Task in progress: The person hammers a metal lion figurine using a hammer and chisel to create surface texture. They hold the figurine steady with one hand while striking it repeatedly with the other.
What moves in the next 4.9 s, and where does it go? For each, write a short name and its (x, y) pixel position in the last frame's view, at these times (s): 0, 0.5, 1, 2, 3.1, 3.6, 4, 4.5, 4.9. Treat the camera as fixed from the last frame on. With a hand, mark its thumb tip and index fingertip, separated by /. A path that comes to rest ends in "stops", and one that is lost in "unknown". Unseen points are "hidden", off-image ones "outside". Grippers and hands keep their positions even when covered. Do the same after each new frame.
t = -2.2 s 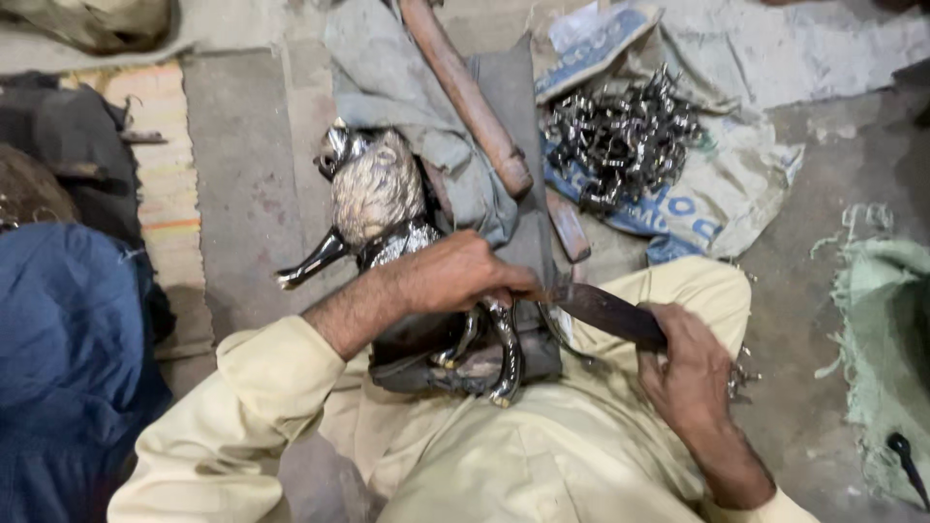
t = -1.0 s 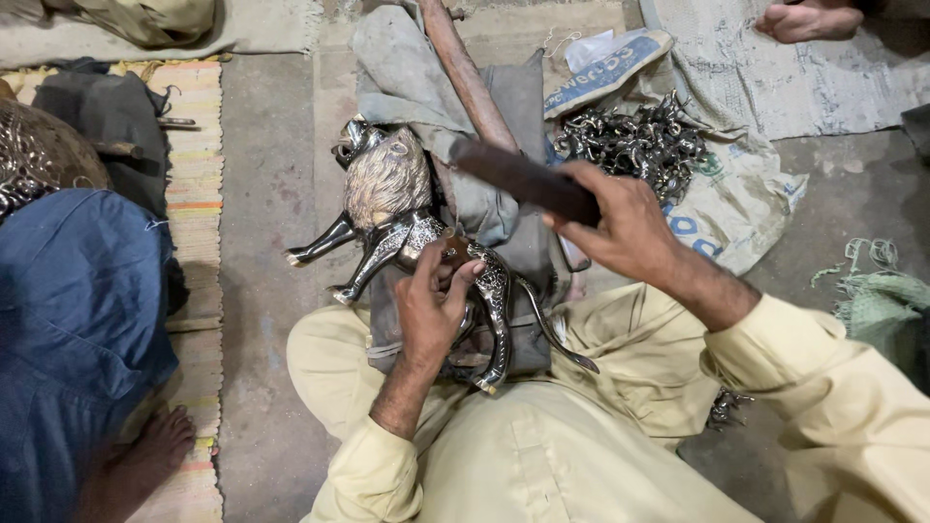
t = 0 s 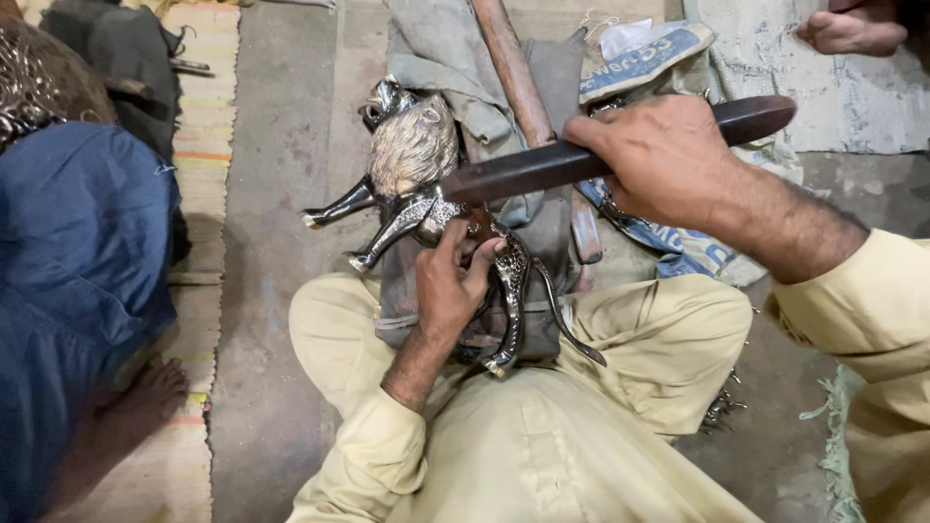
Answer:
dark wooden mallet stick: (618, 151) (647, 144) (602, 156) (631, 168) (606, 209) (643, 203) (645, 204) (637, 179) (634, 190)
small rusty metal chisel: (477, 224) (470, 227) (504, 210) (508, 211) (520, 216) (531, 213) stops
left hand: (497, 237)/(475, 226) (485, 232)/(470, 205) (511, 237)/(499, 204) (515, 236)/(505, 202) (516, 247)/(522, 205) stops
right hand: (617, 166)/(584, 141) (622, 158)/(594, 139) (608, 190)/(625, 165) (636, 189)/(627, 153) (613, 241)/(615, 209) (649, 227)/(645, 190) (645, 227)/(644, 188) (633, 216)/(651, 188) (643, 221)/(652, 188)

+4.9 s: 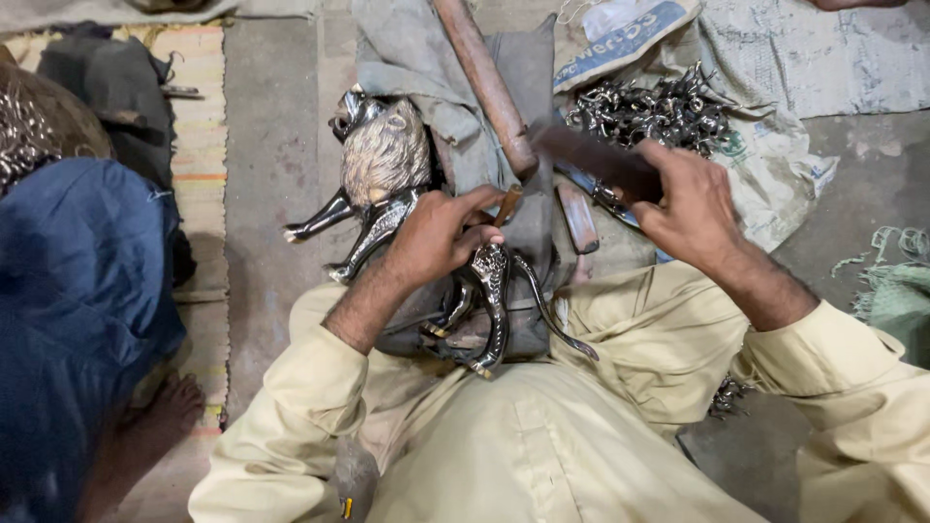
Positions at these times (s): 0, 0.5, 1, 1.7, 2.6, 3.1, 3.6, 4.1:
dark wooden mallet stick: (618, 167) (646, 199) (641, 200) (651, 212) (644, 238) (666, 216) (630, 245) (619, 270)
small rusty metal chisel: (506, 208) (493, 196) (529, 213) (532, 218) (534, 222) (539, 217) (540, 218) (549, 230)
left hand: (501, 236)/(501, 197) (500, 221)/(495, 179) (517, 241)/(531, 199) (517, 246)/(532, 208) (516, 247)/(540, 213) (523, 244)/(542, 205) (524, 245)/(544, 208) (528, 253)/(555, 218)
right hand: (631, 199)/(636, 163) (643, 213)/(619, 175) (615, 228)/(632, 196) (638, 228)/(650, 200) (648, 250)/(648, 224) (635, 251)/(660, 224) (640, 283)/(644, 236) (596, 300)/(615, 278)

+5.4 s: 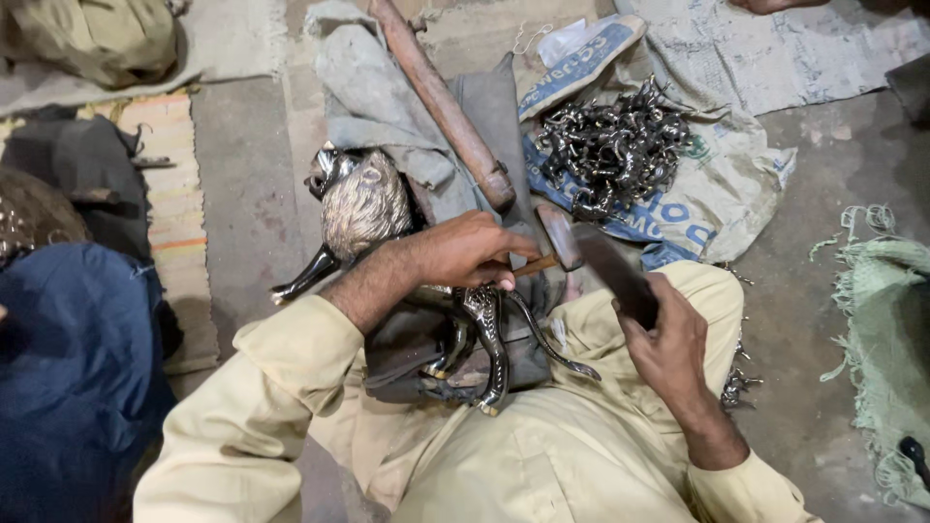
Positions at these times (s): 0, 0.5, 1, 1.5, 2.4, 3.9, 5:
dark wooden mallet stick: (625, 283) (670, 272) (614, 283) (614, 276) (541, 201) (546, 169) (597, 183)
small rusty metal chisel: (533, 266) (533, 266) (531, 260) (523, 239) (458, 279) stops
left hand: (512, 289)/(536, 255) (509, 286)/(536, 253) (512, 286)/(539, 250) (512, 264)/(530, 224) (474, 280)/(454, 265) stops
right hand: (618, 308)/(634, 283) (626, 298)/(648, 279) (617, 311)/(628, 279) (611, 307)/(628, 272) (546, 221)/(557, 194) (569, 183)/(553, 154) (592, 192)/(567, 175)

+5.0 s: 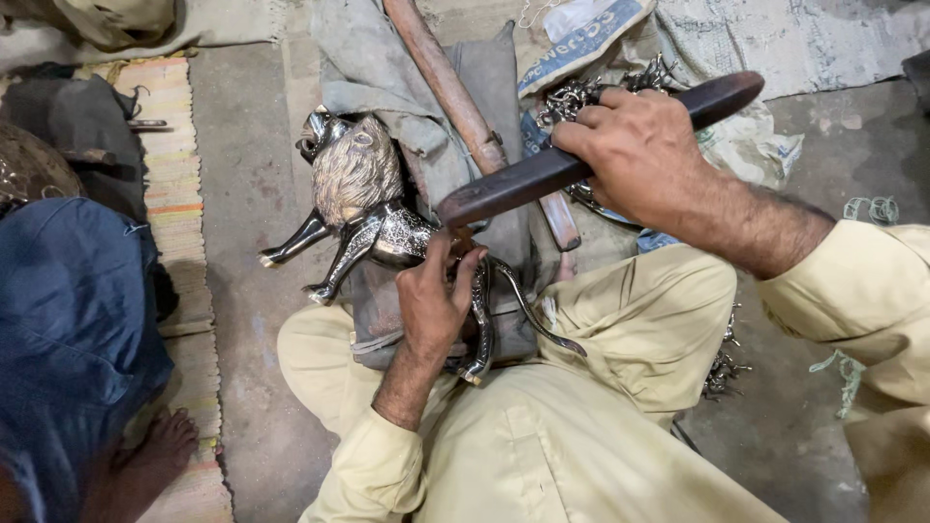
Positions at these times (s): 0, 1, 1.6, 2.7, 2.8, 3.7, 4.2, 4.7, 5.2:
dark wooden mallet stick: (603, 150) (568, 145) (572, 137) (609, 154) (610, 151) (619, 162) (577, 144) (584, 116) (584, 141)
right hand: (597, 159)/(574, 141) (588, 163)/(573, 127) (595, 157)/(593, 125) (606, 169)/(583, 138) (612, 170)/(588, 145) (617, 179)/(591, 148) (594, 166)/(575, 136) (588, 156)/(599, 126) (596, 168)/(596, 132)

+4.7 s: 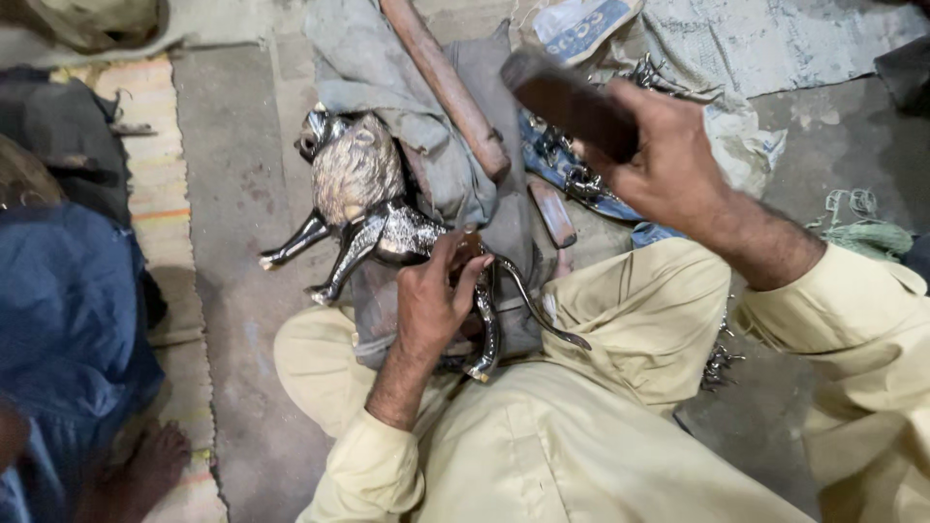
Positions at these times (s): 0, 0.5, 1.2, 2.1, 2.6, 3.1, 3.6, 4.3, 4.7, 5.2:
dark wooden mallet stick: (584, 113) (585, 138) (617, 153) (624, 174) (618, 159) (596, 166) (618, 147) (587, 163) (604, 149) (551, 148)
small rusty metal chisel: (469, 244) (470, 249) (469, 249) (445, 255) (466, 267) stops
left hand: (486, 257)/(465, 232) (481, 260)/(469, 234) (484, 256)/(467, 237) (472, 258)/(460, 241) (483, 265)/(468, 244) (486, 265)/(469, 257) (479, 264)/(463, 244) stops
right hand: (589, 153)/(599, 123) (596, 164)/(597, 129) (610, 166)/(592, 148) (633, 194)/(607, 155) (586, 170)/(577, 161) (581, 173)/(575, 158) (602, 164)/(584, 148) (590, 179)/(570, 150) (582, 162)/(568, 149) (583, 159)/(557, 130)

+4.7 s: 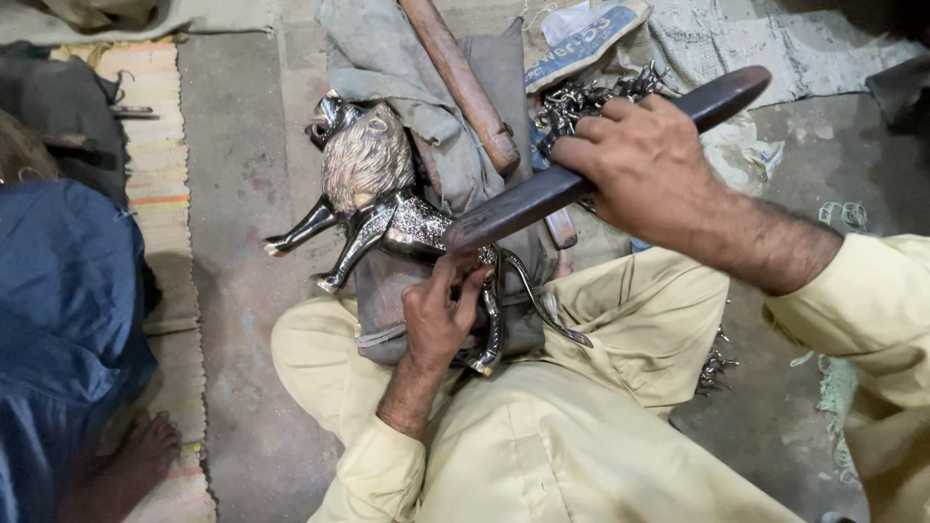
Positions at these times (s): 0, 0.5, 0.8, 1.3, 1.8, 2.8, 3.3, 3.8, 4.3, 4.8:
dark wooden mallet stick: (607, 160) (557, 157) (611, 148) (611, 155) (572, 160) (588, 145) (616, 154) (611, 153) (579, 146) (579, 151)
small rusty metal chisel: (465, 266) (466, 267) (466, 261) (447, 255) (459, 259) (465, 264) (461, 267) (465, 262) stops
left hand: (481, 269)/(468, 255) (479, 270)/(464, 250) (481, 274)/(462, 251) (468, 264)/(447, 244) (480, 266)/(456, 235) (486, 273)/(461, 247) stops
right hand: (585, 171)/(573, 158) (587, 169)/(563, 140) (587, 160)/(574, 154) (611, 187)/(578, 156) (578, 172)/(557, 139) (587, 163)/(550, 142) (601, 168)/(573, 160) (595, 169)/(567, 152) (587, 170)/(566, 136) (597, 171)/(565, 148)

